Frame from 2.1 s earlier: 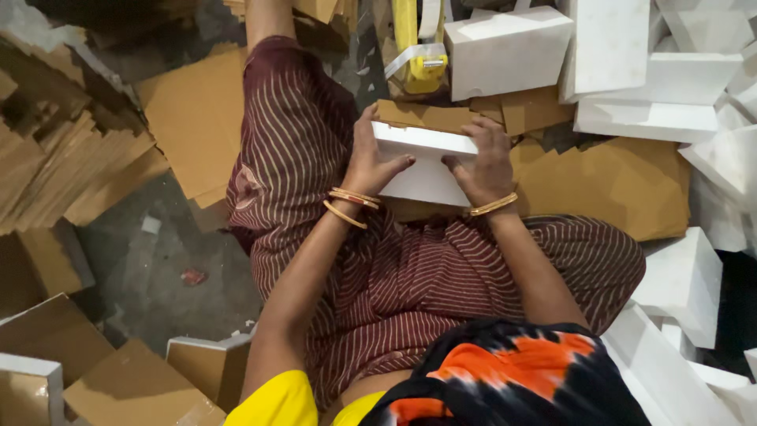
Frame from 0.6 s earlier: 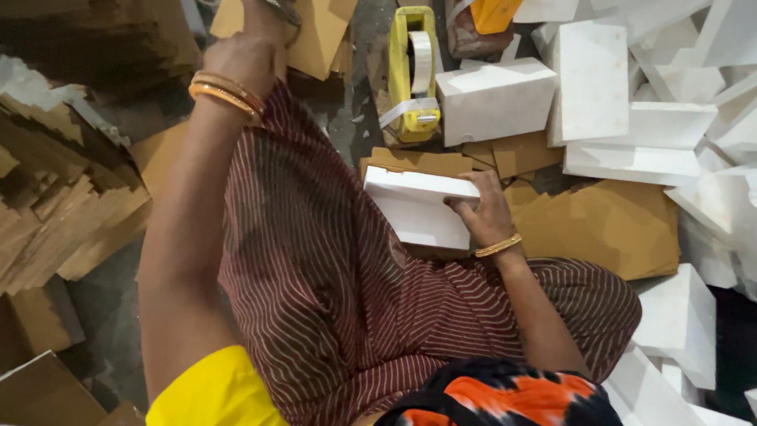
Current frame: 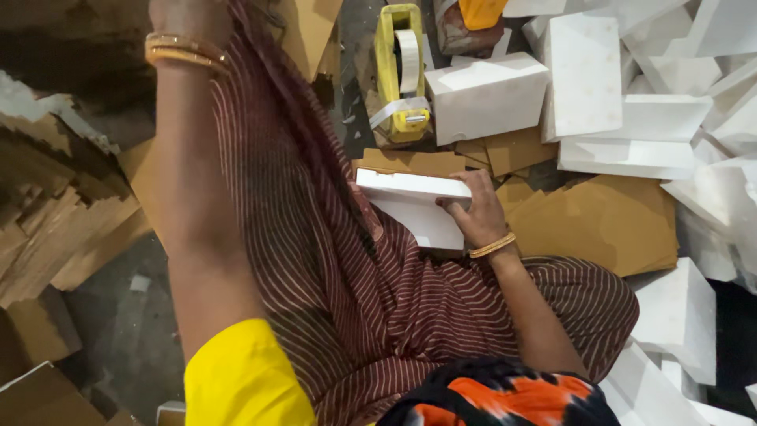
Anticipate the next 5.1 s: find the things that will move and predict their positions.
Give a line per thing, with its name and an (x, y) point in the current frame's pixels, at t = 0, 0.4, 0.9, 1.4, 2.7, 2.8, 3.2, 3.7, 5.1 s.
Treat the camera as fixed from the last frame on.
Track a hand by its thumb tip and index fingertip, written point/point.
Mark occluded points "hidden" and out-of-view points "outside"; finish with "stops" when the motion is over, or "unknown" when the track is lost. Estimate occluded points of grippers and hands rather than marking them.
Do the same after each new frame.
white L-shaped foam piece: (414, 206) (415, 209) (409, 211) (405, 224) (401, 230) (400, 230) (400, 227) (403, 228) (429, 222)
left hand: (213, 19)/(208, 4) (270, 85)/(252, 36) (265, 169)/(245, 111) (245, 173)/(243, 161) (294, 331)/(286, 281) (287, 318)/(282, 273) (351, 289)/(341, 270) (367, 273)/(365, 256) (416, 213)/(419, 186)
right hand: (440, 202)/(456, 177) (440, 204)/(457, 181) (452, 208)/(459, 179) (434, 218)/(450, 191) (430, 226)/(446, 201) (431, 226)/(446, 201) (431, 224)/(448, 200) (439, 224)/(450, 204) (625, 259)/(676, 235)

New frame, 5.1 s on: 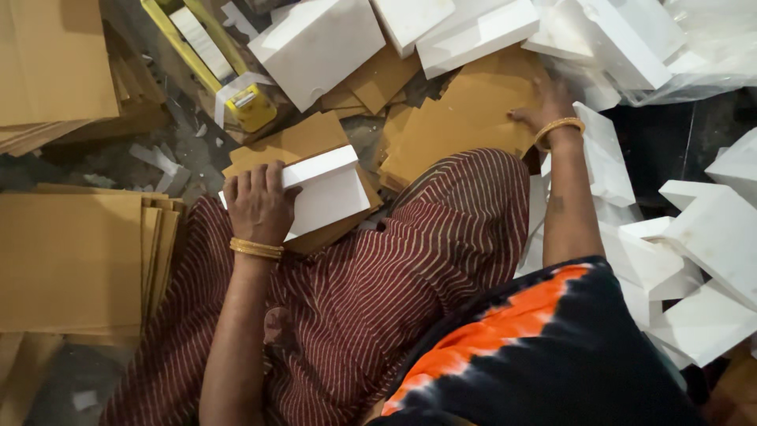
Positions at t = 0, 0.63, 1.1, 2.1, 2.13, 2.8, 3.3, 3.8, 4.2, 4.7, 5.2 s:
white L-shaped foam piece: (310, 189) (308, 190) (306, 190) (310, 190) (310, 190) (308, 190) (292, 196) (291, 178) (297, 197) (283, 180) (275, 176)
folded brown cardboard sheet: (497, 101) (501, 81) (509, 81) (522, 96) (522, 97) (512, 93) (350, 187) (311, 223) (321, 240) (298, 225) (298, 210)
left hand: (295, 188)/(277, 163) (294, 187)/(275, 162) (295, 188)/(274, 163) (298, 187)/(279, 163) (299, 187)/(279, 163) (299, 188)/(275, 161) (267, 189)/(263, 167) (276, 191)/(266, 173) (282, 199)/(263, 175) (280, 193)/(262, 173) (268, 199)/(251, 168)
right hand: (509, 121)/(537, 77) (503, 119)/(533, 68) (505, 110)/(526, 70) (535, 90)/(561, 65) (528, 95)/(553, 67) (512, 100)/(521, 73) (360, 150)/(348, 141) (341, 217)/(320, 174) (360, 219)/(341, 207) (319, 214)/(291, 190) (313, 189)/(277, 166)

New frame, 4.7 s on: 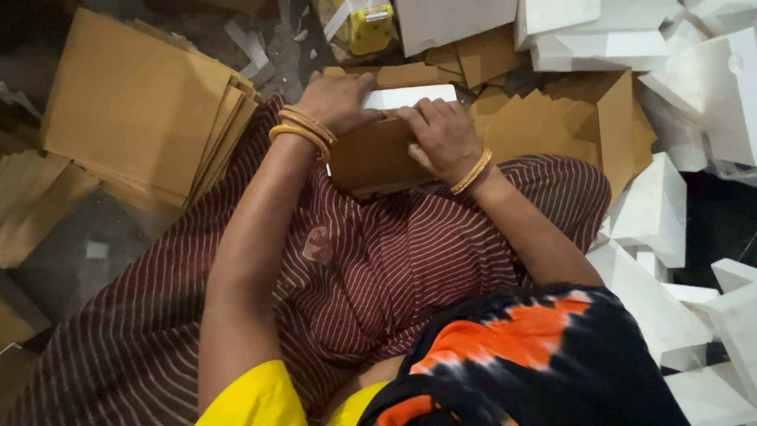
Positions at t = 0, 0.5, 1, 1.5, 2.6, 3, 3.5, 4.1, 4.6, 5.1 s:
white L-shaped foam piece: (392, 101) (387, 93) (395, 92) (378, 89) (374, 82) (365, 78) (363, 74) (363, 78) (359, 76) (370, 91)
folded brown cardboard sheet: (378, 151) (385, 137) (396, 135) (383, 131) (386, 124) (379, 120) (377, 116) (376, 119) (377, 114) (384, 126)
left hand: (380, 113)/(367, 87) (363, 114)/(366, 75) (368, 120)/(364, 76) (343, 111)/(348, 72) (355, 101)/(353, 70) (340, 100)/(345, 73) (340, 96)/(340, 67) (336, 100)/(340, 64) (337, 102)/(340, 65) (350, 106)/(353, 77)
right hand: (412, 147)/(403, 111) (414, 122)/(405, 81) (417, 111)/(443, 59) (414, 125)/(436, 64) (391, 173)/(399, 172) outside (407, 76)/(406, 81) (408, 95)/(414, 87) (400, 33)/(388, 37) (393, 67)/(391, 65)

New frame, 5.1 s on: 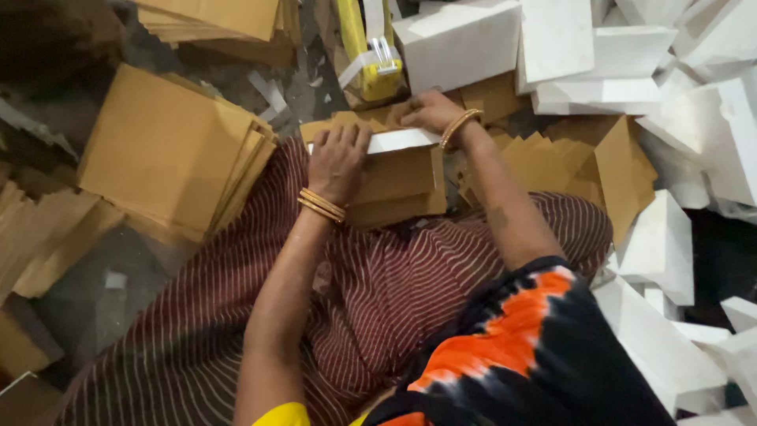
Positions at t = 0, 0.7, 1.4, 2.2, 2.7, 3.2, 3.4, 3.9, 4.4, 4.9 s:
white L-shaped foam piece: (381, 142) (397, 143) (407, 118) (430, 111) (433, 109) (425, 126) (424, 130) (428, 127) (396, 110) (359, 137)
folded brown cardboard sheet: (394, 174) (399, 181) (407, 158) (434, 146) (418, 152) (420, 159) (418, 162) (417, 161) (407, 150) (385, 169)
left hand: (363, 157)/(366, 132) (366, 155)/(375, 130) (360, 143)/(367, 113) (398, 126)/(377, 99) (375, 136)/(370, 96) (382, 140)/(374, 113) (378, 142)/(375, 117) (389, 141)/(369, 106) (364, 151)/(362, 115) (375, 148)/(375, 112)
right hand: (403, 120)/(401, 117) (429, 155)/(425, 129) (381, 51)/(389, 61) (392, 143)/(387, 141) (388, 90)/(396, 97) (396, 110)/(402, 106) (405, 110)/(415, 91) (427, 139)/(420, 103) (419, 175)/(417, 166) (416, 67)/(414, 66)

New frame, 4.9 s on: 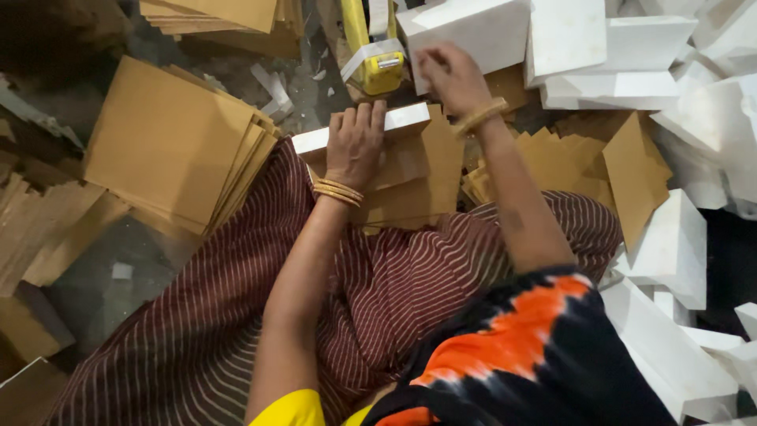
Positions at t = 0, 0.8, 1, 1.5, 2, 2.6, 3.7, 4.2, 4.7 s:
white L-shaped foam piece: (362, 129) (359, 128) (359, 128) (360, 127) (383, 147) (413, 114) (434, 105) (436, 103) (432, 112)
folded brown cardboard sheet: (388, 162) (386, 160) (389, 160) (392, 156) (402, 182) (409, 150) (432, 138) (415, 146) (418, 152)
left hand: (378, 141)/(379, 104) (374, 138)/(376, 110) (375, 134)/(376, 111) (379, 128)/(377, 109) (399, 149)/(400, 130) (347, 128)/(361, 105) (382, 126)/(382, 97) (383, 130)/(379, 105) (371, 135)/(373, 114)
right hand: (421, 58)/(419, 57) (411, 138)/(408, 138) (424, 137)/(427, 129) (387, 76)/(384, 85) (429, 138)/(425, 132) (462, 128)/(456, 97) (393, 138)/(389, 138) (414, 101)/(422, 104) (388, 98)/(395, 92)

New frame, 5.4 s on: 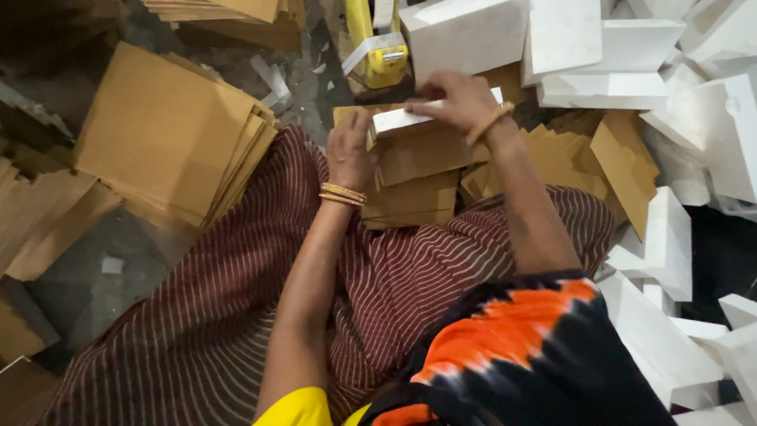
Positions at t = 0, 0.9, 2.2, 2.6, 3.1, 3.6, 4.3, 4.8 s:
white L-shaped foam piece: (564, 35) (564, 35) (562, 39) (596, 52) (395, 160) (391, 173) (388, 147) (403, 146)
square brown cardboard sheet: hidden (407, 177) (407, 177) (405, 151) (384, 162) (392, 132) (412, 120) hidden
left hand: (382, 143)/(371, 121) (387, 145)/(357, 95) (358, 166)/(341, 146) (346, 158)/(338, 149) (329, 149)/(326, 137) (326, 145)/(335, 130) (380, 140)/(382, 109) (396, 142)/(381, 115)
right hand: (414, 113)/(428, 94) (449, 127)/(438, 92) (566, 47)/(611, 22) (640, 27)/(647, 27) (443, 196)/(426, 161) (422, 195)/(396, 168) (398, 183)/(391, 148) (505, 140)/(507, 109)

